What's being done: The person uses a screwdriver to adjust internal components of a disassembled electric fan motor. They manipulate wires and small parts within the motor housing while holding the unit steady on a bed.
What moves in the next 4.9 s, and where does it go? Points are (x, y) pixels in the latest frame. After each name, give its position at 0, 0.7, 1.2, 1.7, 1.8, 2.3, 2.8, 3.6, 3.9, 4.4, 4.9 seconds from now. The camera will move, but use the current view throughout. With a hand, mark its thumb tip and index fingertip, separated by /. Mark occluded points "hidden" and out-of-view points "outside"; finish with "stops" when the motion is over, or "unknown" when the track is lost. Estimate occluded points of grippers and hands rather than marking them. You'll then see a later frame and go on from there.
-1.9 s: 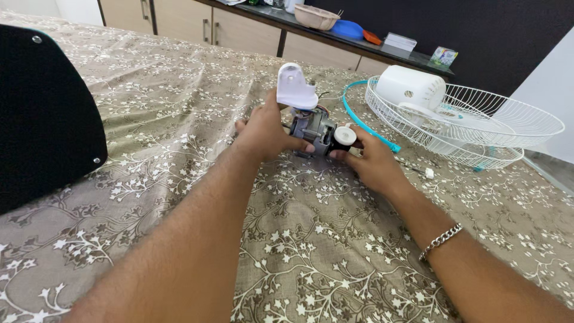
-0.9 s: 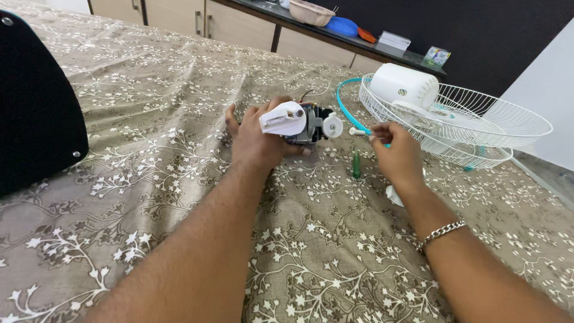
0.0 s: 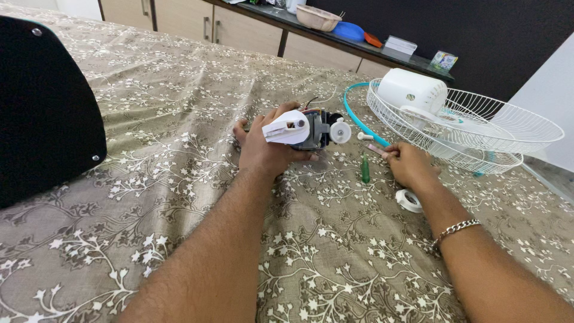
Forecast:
fan motor with white bracket: (305, 130) (306, 129) (306, 128) (307, 128) (308, 128) (309, 130) (308, 130) (310, 132) (310, 132) (312, 130) (301, 113)
flat metal link arm: (380, 152) (391, 123) (358, 143) (352, 140) (351, 141) (351, 141) (350, 141) (351, 144) (351, 139) (387, 113) (337, 125)
left hand: (316, 168)/(297, 108) (317, 166)/(294, 106) (317, 163)/(293, 106) (315, 163)/(295, 107) (316, 163)/(296, 104) (317, 164)/(295, 107) (315, 163)/(297, 107) (318, 163)/(295, 109) (316, 162)/(294, 109) (319, 167)/(296, 105) (314, 147)/(279, 111)
right hand: (383, 156)/(386, 156) (383, 129)/(378, 132) (343, 144)/(355, 114) (343, 145)/(348, 119) (339, 153)/(346, 119) (340, 150)/(347, 123) (336, 147)/(348, 125) (333, 144)/(352, 126) (331, 143)/(350, 126) (384, 122)/(371, 111) (350, 139)/(346, 132)

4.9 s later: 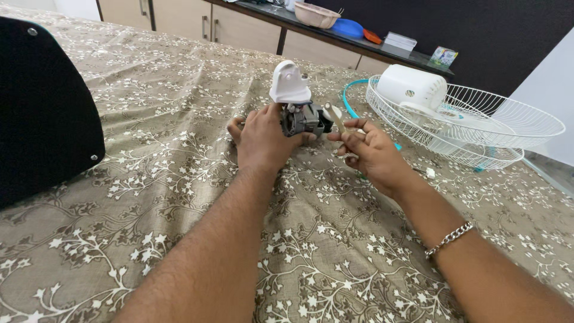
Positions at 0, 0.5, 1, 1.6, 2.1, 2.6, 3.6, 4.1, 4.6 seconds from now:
fan motor with white bracket: (300, 109) (300, 111) (304, 117) (308, 126) (302, 115) (293, 107) (305, 128) (309, 124) (309, 119)
flat metal link arm: (336, 121) (327, 126) (328, 134) (324, 135) (342, 145) (352, 148) (324, 137) (330, 132) (324, 135)
left hand: (313, 143)/(277, 108) (303, 134)/(266, 99) (316, 80)/(265, 39) (308, 118)/(306, 95) (315, 127)/(305, 81) (316, 136)/(268, 115) (291, 159)/(295, 105) (306, 155)/(303, 104) (311, 148)/(296, 116)
right hand: (350, 135)/(345, 128) (351, 130)/(349, 129) (356, 126)/(353, 127) (353, 128)/(348, 129) (354, 128)/(344, 130) (364, 124)/(353, 125) (352, 131)/(348, 129) stops

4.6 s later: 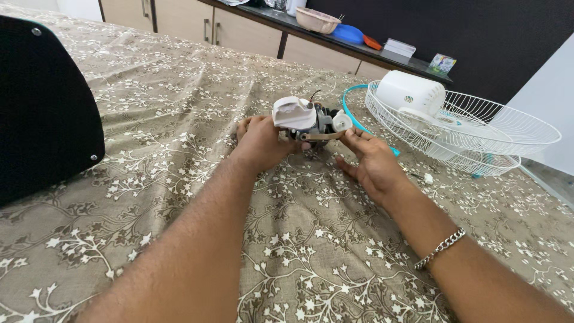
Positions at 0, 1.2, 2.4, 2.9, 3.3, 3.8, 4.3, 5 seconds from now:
flat metal link arm: (323, 136) (330, 134) (331, 139) (316, 141) (321, 136) (327, 132) (331, 131) (333, 129)
left hand: (310, 150)/(295, 118) (325, 154)/(298, 107) (328, 145)/(299, 103) (319, 123)/(296, 120) (330, 133)/(306, 115) (327, 142)/(307, 109) (327, 144)/(306, 112) (332, 141)/(305, 106)
right hand: (350, 132)/(341, 132) (344, 140)/(343, 127) (321, 148)/(337, 137) (338, 135)/(332, 132) (336, 138)/(333, 132) (340, 134)/(337, 129) (347, 136)/(338, 126) (347, 134)/(340, 125)

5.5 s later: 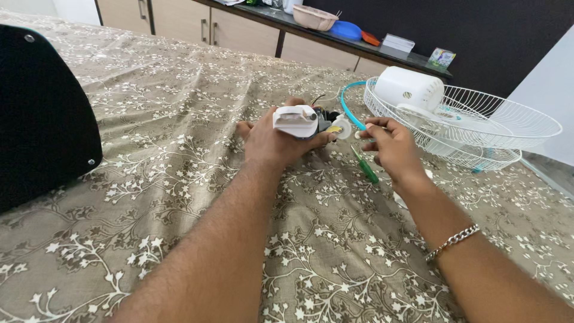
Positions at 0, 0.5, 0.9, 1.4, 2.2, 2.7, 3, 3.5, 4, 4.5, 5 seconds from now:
small screw: hidden hidden hidden hidden hidden hidden hidden (376, 140) (341, 128) stops
right hand: (372, 130)/(366, 125) (393, 159)/(391, 153) (401, 153)/(400, 153) (393, 156)/(393, 157) (407, 148)/(400, 148) (394, 155)/(392, 150) (387, 154)/(386, 153) (379, 143)/(379, 146) (350, 131)/(348, 129) (348, 132)/(342, 131) (345, 128)/(342, 131)

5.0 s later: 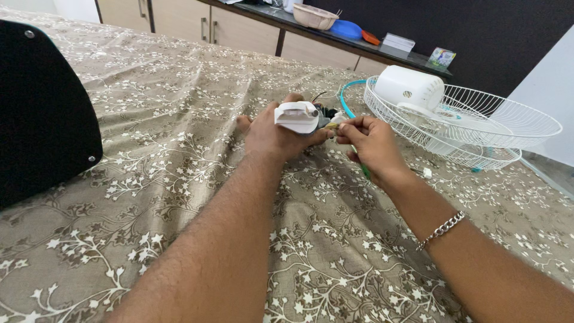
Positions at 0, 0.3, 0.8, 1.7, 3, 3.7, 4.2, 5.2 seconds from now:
green-handled screwdriver: (365, 169) (365, 169) (365, 169) (365, 169) (388, 116) (377, 122) (375, 122) (366, 118)
right hand: (344, 126)/(341, 129) (340, 128)/(339, 129) (340, 133)/(340, 124) (372, 114)/(373, 118) (378, 115)/(383, 110) (366, 122)/(375, 116) (364, 124)/(373, 117) (364, 120)/(372, 93)

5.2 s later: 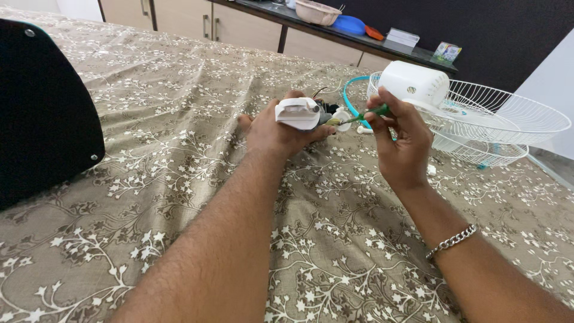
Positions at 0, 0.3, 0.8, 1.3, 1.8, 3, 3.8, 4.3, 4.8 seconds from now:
right hand: (367, 115)/(376, 88) (377, 119)/(379, 96) (366, 114)/(371, 93) (356, 118)/(361, 98) (366, 115)/(367, 100) (361, 119)/(372, 103) (356, 124)/(363, 105) (370, 118)/(392, 85) (366, 121)/(388, 92)

